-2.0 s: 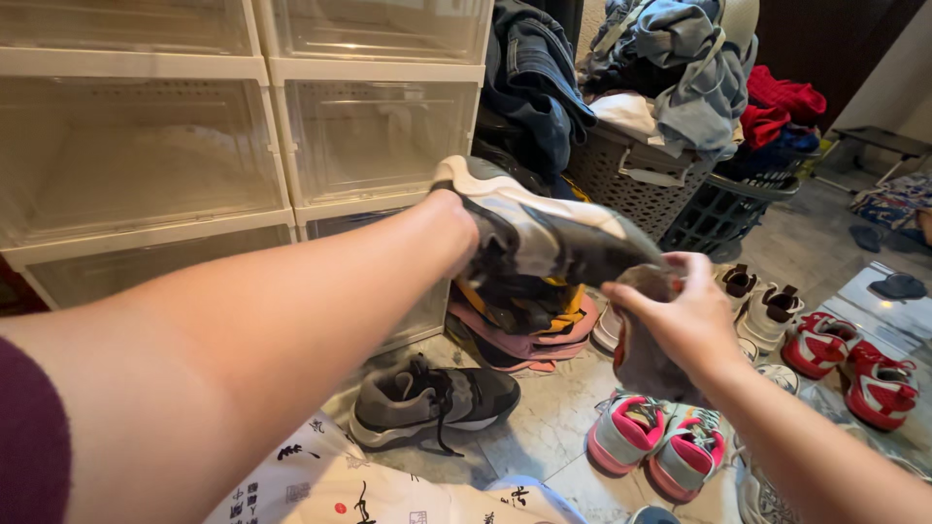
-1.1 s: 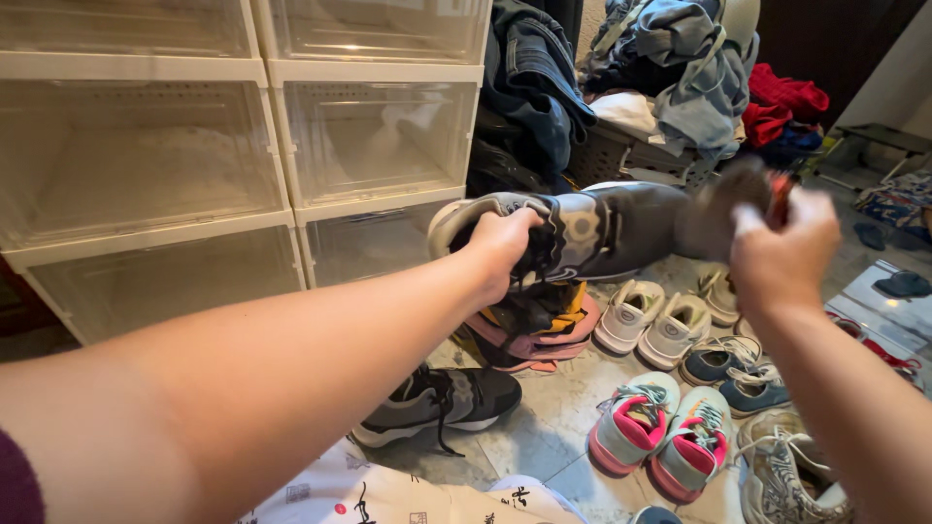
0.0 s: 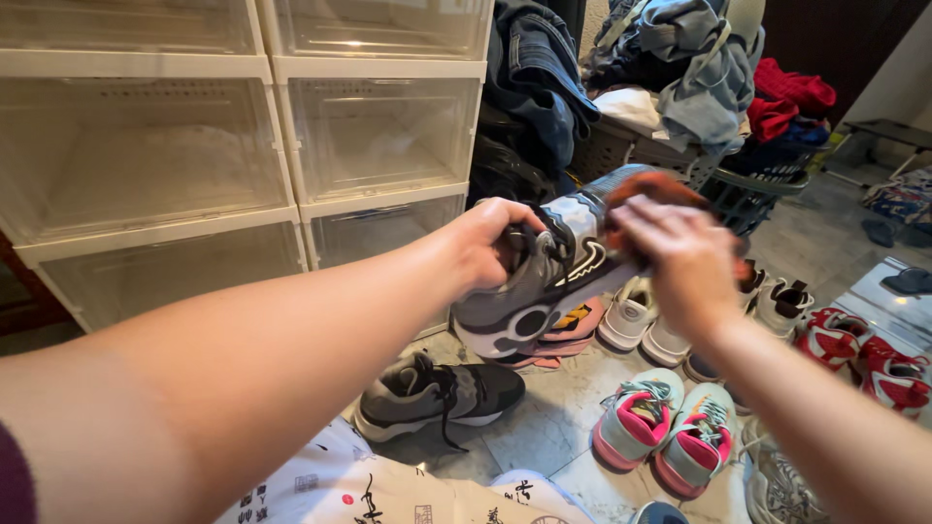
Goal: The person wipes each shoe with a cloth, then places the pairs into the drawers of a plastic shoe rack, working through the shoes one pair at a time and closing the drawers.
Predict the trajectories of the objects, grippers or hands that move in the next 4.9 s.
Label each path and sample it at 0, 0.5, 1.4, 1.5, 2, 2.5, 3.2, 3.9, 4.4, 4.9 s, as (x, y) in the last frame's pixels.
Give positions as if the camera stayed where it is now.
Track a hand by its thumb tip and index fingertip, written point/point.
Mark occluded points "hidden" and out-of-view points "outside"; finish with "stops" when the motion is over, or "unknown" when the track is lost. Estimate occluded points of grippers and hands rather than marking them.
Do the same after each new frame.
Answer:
gray and black sneaker: (553, 277) (549, 284) (572, 239) (566, 242) (574, 244) (579, 255) (580, 327) (582, 333) (558, 333) (560, 332)
gray and orange cloth: (658, 204) (612, 246) (618, 335) (622, 341) (622, 349) (625, 356) (650, 351) (641, 354) (648, 357) (653, 372)
left hand: (541, 224)/(546, 228) (532, 200)/(539, 211) (527, 205)/(549, 208) (525, 208)/(546, 212) (537, 212)/(559, 216) (548, 224)/(586, 227) (520, 215)/(551, 217) (582, 280)/(579, 254) (578, 246)/(567, 241) (585, 236)/(578, 223)
right hand: (657, 244)/(624, 211) (642, 294)/(601, 245) (578, 262)/(584, 280) (584, 270)/(593, 289) (578, 273)/(606, 295) (585, 280)/(602, 295) (631, 282)/(650, 289) (625, 286)/(642, 294) (591, 303)/(628, 302) (613, 297)/(624, 315)

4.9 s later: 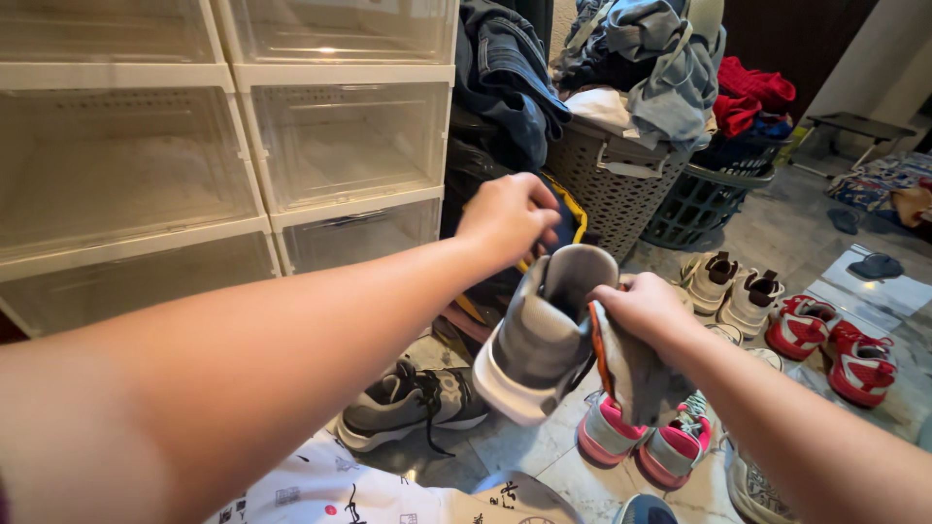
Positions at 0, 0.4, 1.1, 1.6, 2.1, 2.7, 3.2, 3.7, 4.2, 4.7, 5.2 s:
gray and black sneaker: (542, 332) (534, 336) (531, 323) (541, 324) (533, 306) (541, 300) (551, 275) (537, 285) (531, 282) (536, 266) (527, 265)
gray and orange cloth: (633, 367) (619, 365) (621, 355) (625, 351) (609, 345) (647, 383) (675, 226) (606, 225) (593, 254) (619, 235) (623, 251)
left hand: (561, 235)/(554, 223) (539, 326)/(538, 321) (557, 271)/(571, 257) (537, 273)/(509, 310) (538, 277)/(511, 275) (526, 267)/(522, 278) (503, 261)/(521, 282) (491, 246)/(513, 265) (482, 256)/(512, 273) (484, 258)/(514, 263) (477, 259)/(506, 265)
right hand: (593, 295)/(604, 311) (587, 292)/(595, 310) (586, 280)/(598, 304) (587, 284)/(597, 299) (560, 279)/(549, 286) (575, 321)/(563, 315) (670, 210)/(683, 208) (618, 272)/(591, 219) (613, 287)/(584, 246) (640, 258)/(612, 222) (633, 276)/(613, 241)

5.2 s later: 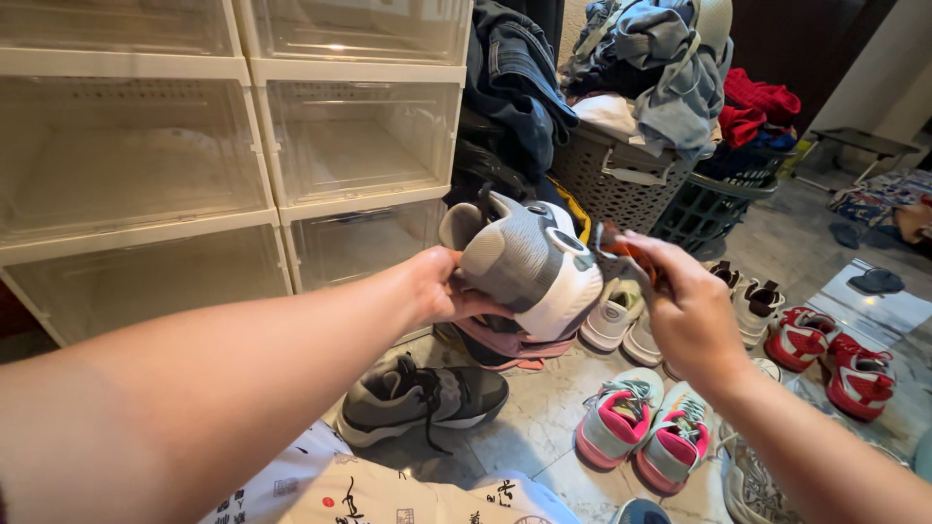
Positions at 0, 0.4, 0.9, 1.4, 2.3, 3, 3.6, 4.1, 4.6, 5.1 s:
gray and black sneaker: (530, 266) (524, 247) (551, 285) (537, 259) (545, 336) (531, 346) (517, 350) (572, 334) (654, 279) (586, 274)
gray and black sneaker: (422, 402) (422, 402) (422, 402) (422, 402) (422, 402) (420, 414) (419, 406) (436, 403) (446, 317) (488, 289)
gray and orange cloth: (626, 255) (614, 254) (632, 212) (627, 332) (628, 403) (617, 407) (594, 409) (654, 392) (705, 354) (640, 361)
left hand: (480, 259)/(508, 266) (504, 253)/(534, 260) (510, 255)/(548, 254) (493, 239)/(532, 231) (521, 282)/(510, 315) (404, 396)/(390, 393) (416, 428)/(402, 407) (428, 348)/(434, 363) (403, 264)/(436, 294) (398, 251)/(422, 298)
right hand: (635, 280)/(616, 244) (605, 298)/(577, 266) (604, 269)/(579, 216) (644, 303)/(631, 281) (567, 360)/(589, 306) (579, 370)/(585, 345) (564, 375)/(567, 352) (619, 345)/(628, 319) (703, 287)/(714, 290) (645, 289)/(663, 282)

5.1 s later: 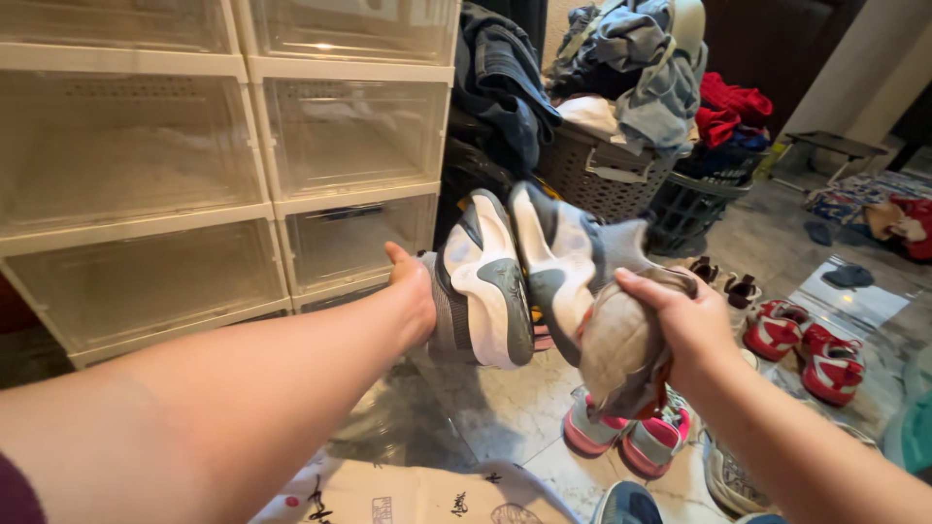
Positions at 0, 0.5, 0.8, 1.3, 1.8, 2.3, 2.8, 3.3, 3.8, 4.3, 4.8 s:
gray and black sneaker: (571, 265) (557, 280) (566, 273) (569, 290) (550, 186) hidden hidden hidden hidden hidden hidden
gray and black sneaker: (478, 284) (455, 291) (448, 277) (463, 214) (451, 185) (455, 21) outside outside outside outside outside
gray and orange cloth: (623, 346) (613, 367) (623, 363) (605, 368) (586, 351) (705, 259) (917, 113) outside outside outside outside
left hand: (389, 248)/(413, 295) (385, 229)/(401, 281) (458, 243)/(443, 244) (456, 269)/(457, 228) (453, 261)/(463, 216) (474, 169)/(488, 114) (476, 10)/outside outside outside outside outside
right hand: (626, 278)/(644, 271) (610, 296)/(609, 302) (614, 294)/(626, 290) (596, 304)/(612, 296) (575, 277)/(592, 270) (662, 131)/(685, 138) outside outside outside outside outside

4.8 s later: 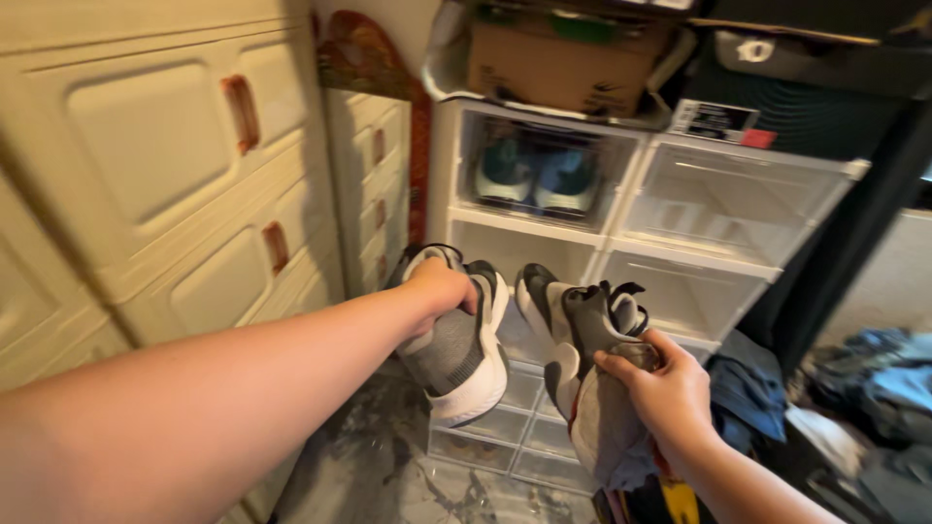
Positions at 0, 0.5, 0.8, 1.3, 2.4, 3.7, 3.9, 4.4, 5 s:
gray and black sneaker: (575, 327) (543, 259) (525, 234) (516, 235) (542, 217) stops
gray and black sneaker: (457, 335) (433, 340) (441, 333) (438, 335) (457, 353) (578, 349) (606, 353) (628, 350) (621, 340)
gray and orange cloth: (609, 419) (573, 373) (567, 359) (563, 350) (643, 361) (703, 361) (718, 360) (722, 345) (713, 341)
left hand: (471, 304)/(463, 299) (447, 309)/(443, 302) (455, 303)/(450, 296) (456, 305)/(452, 295) (476, 289)/(462, 295) (617, 283)/(598, 300) (647, 278)/(630, 296) (668, 275)/(647, 291) (664, 267)/(641, 280)
right hand: (602, 356)/(623, 349) (567, 314)/(587, 310) (559, 305)/(579, 299) (550, 301)/(568, 288) (641, 331)/(650, 322) (674, 379)/(662, 339) (690, 376)/(677, 339) (740, 358)/(716, 320) (727, 377)/(692, 315)

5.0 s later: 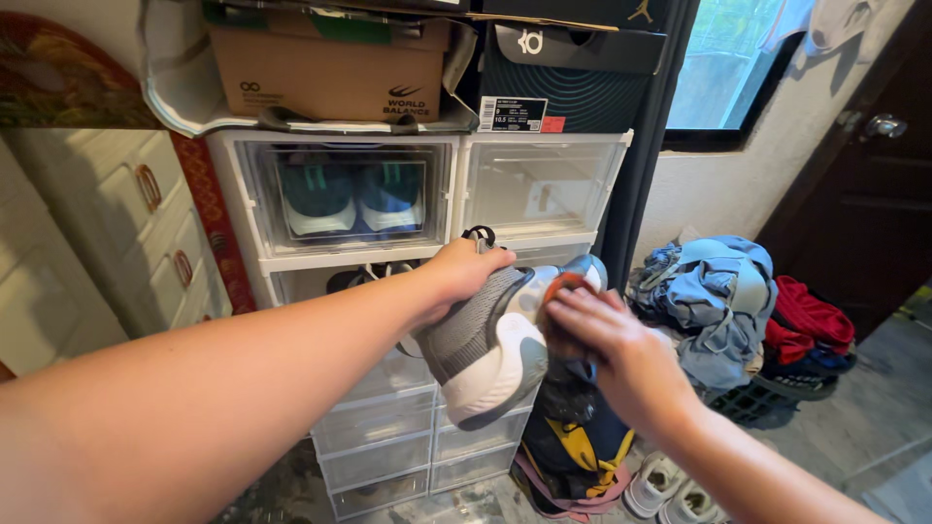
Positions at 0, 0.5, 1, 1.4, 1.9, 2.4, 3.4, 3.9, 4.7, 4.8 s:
gray and black sneaker: (495, 335) (496, 349) (517, 347) (561, 330) (573, 333) (550, 320) (513, 292) (507, 292) (506, 291) (516, 291)
gray and orange cloth: (572, 317) (612, 315) (666, 370) (677, 355) (688, 341) (635, 318) (597, 285) (593, 291) (605, 305) (632, 310)
left hand: (512, 255)/(495, 271) (518, 273)/(502, 287) (533, 299)/(514, 298) (537, 306)/(534, 308) (512, 305)/(522, 310) (534, 281)/(539, 288) (540, 297)/(555, 305) (544, 302)/(554, 309) (534, 296)/(550, 305) (528, 298)/(544, 305)
right hand: (592, 345)/(550, 300) (621, 328)/(584, 284) (664, 319)/(649, 303) (652, 289)/(658, 290) (660, 293)/(676, 289) (583, 366)/(579, 309) (610, 322)/(592, 274) (576, 330)/(554, 270) (578, 353)/(564, 300) (605, 346)/(594, 297)

